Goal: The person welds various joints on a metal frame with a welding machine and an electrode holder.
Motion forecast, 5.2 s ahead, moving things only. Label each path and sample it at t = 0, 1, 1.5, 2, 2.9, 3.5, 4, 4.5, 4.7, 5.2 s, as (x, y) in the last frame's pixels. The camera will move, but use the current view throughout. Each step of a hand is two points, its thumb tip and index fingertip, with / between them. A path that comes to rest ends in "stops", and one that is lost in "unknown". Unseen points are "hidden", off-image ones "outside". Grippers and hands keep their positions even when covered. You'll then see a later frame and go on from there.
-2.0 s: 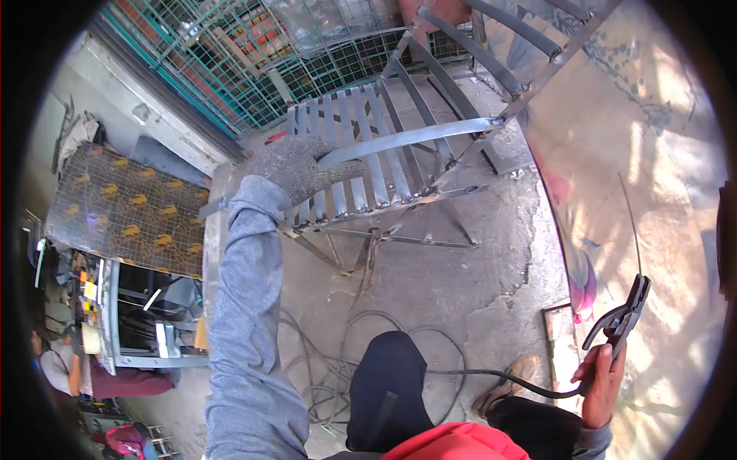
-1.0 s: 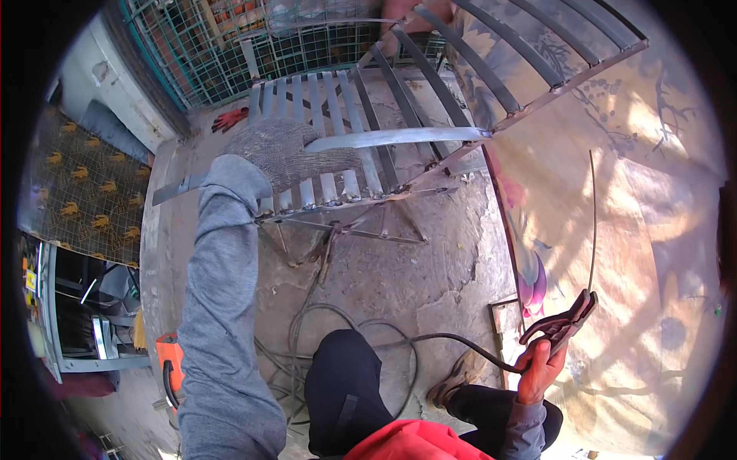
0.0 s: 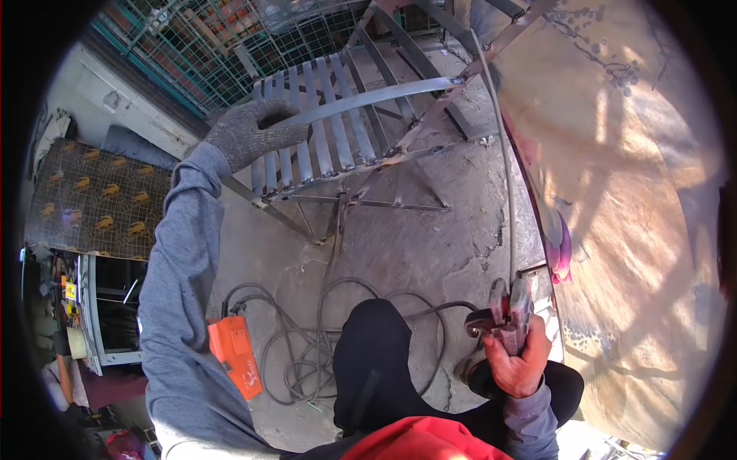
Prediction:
black electrode holder with welding rod: (511, 317) (382, 394) (183, 220) (168, 141) (224, 95) (232, 96) (239, 104) (225, 101) (232, 107) (235, 108)
left hand: (299, 135)/(289, 122) (279, 166)/(276, 155) (273, 172)/(275, 163) unknown
right hand: (483, 339)/(506, 312) (341, 410)/(371, 363) (124, 233)/(180, 240) (114, 139)/(144, 164) (175, 91)/(187, 124) (184, 91)/(195, 126) (188, 97)/(198, 136) (175, 97)/(195, 129) (179, 101)/(197, 136) (185, 102)/(200, 141)

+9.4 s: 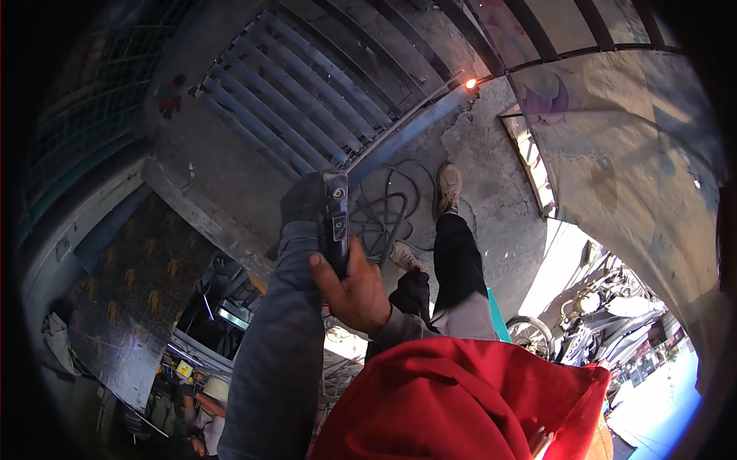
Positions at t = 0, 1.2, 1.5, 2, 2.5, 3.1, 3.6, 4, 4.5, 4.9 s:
black electrode holder with welding rod: (334, 223) (351, 215) (339, 230) (348, 223) (361, 255) (522, 257) (576, 204) (565, 167) (564, 159) (568, 187)
right hand: (312, 262)/(334, 251) (330, 251)/(345, 248) (322, 265)/(341, 259) (330, 258)/(346, 254) (354, 283)/(374, 264) (504, 269)/(512, 253) (565, 221)/(567, 212) (558, 175)/(557, 167) (547, 171)/(550, 158) (556, 186)/(557, 177)

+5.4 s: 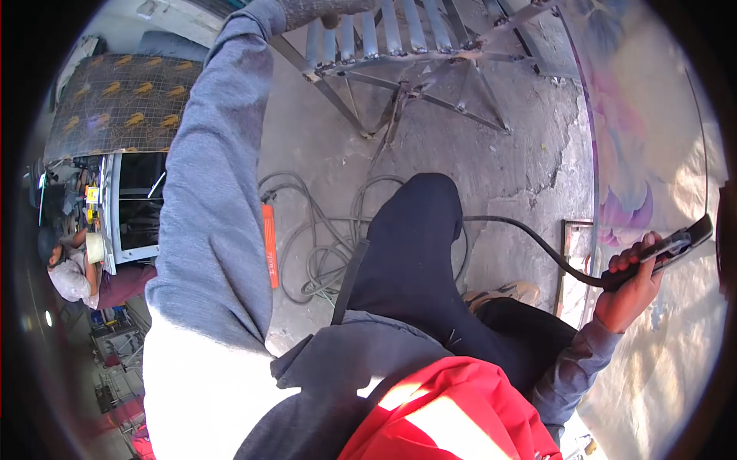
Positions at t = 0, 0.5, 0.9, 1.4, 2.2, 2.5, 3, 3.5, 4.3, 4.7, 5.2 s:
black electrode holder with welding rod: (661, 253) (656, 270) (660, 263) (671, 271) (622, 214) (618, 192) (616, 192) (613, 187) stops
left hand: (371, 6)/(353, 7) (372, 18)/(342, 28) outside (375, 15)/(346, 13) (367, 10)/(347, 1) stops
right hand: (651, 239)/(647, 235) (651, 252)/(647, 247) (654, 249)/(650, 239) (661, 257)/(654, 252) (594, 226)/(614, 216) (592, 203)/(608, 197) (595, 206)/(609, 206) (592, 206)/(608, 205) stops

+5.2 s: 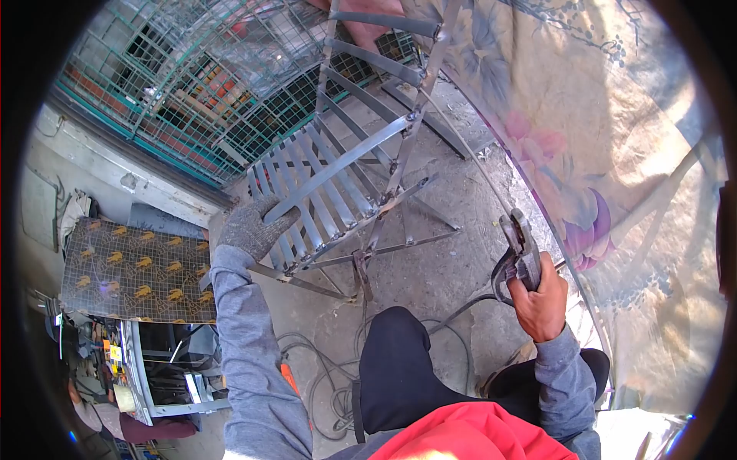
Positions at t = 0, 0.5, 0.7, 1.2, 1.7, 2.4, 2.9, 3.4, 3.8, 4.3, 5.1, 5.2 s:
black electrode holder with welding rod: (523, 253) (534, 245) (556, 237) (531, 246) (530, 249) (529, 243) (536, 242) (531, 241) stops
right hand: (514, 279)/(530, 265) (516, 273)/(524, 268) (534, 263)/(530, 265) (517, 276)/(530, 261) (516, 277)/(529, 260) (517, 275)/(528, 261) (523, 270)/(532, 258) (518, 270)/(527, 259) stops

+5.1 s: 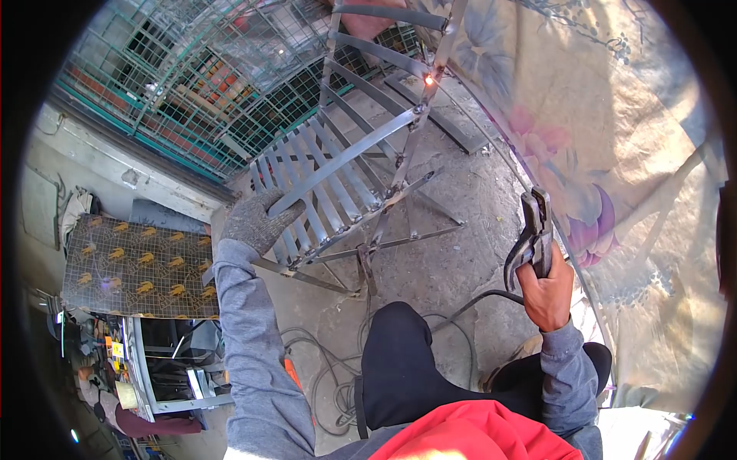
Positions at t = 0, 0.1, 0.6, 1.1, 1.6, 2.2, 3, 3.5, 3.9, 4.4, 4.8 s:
black electrode holder with welding rod: (537, 233) (536, 233) (536, 233) (536, 233) (535, 231) (543, 234) (556, 227) (548, 230) (545, 229) (545, 226) (563, 227)
right hand: (524, 264)/(534, 253) (524, 264)/(534, 252) (522, 264)/(531, 248) (522, 262)/(533, 249) (522, 260)/(533, 252) (522, 262)/(531, 244) (541, 274)/(560, 240) (531, 271)/(544, 260) (529, 271)/(542, 260) (529, 270)/(541, 259) (537, 269)/(550, 260)

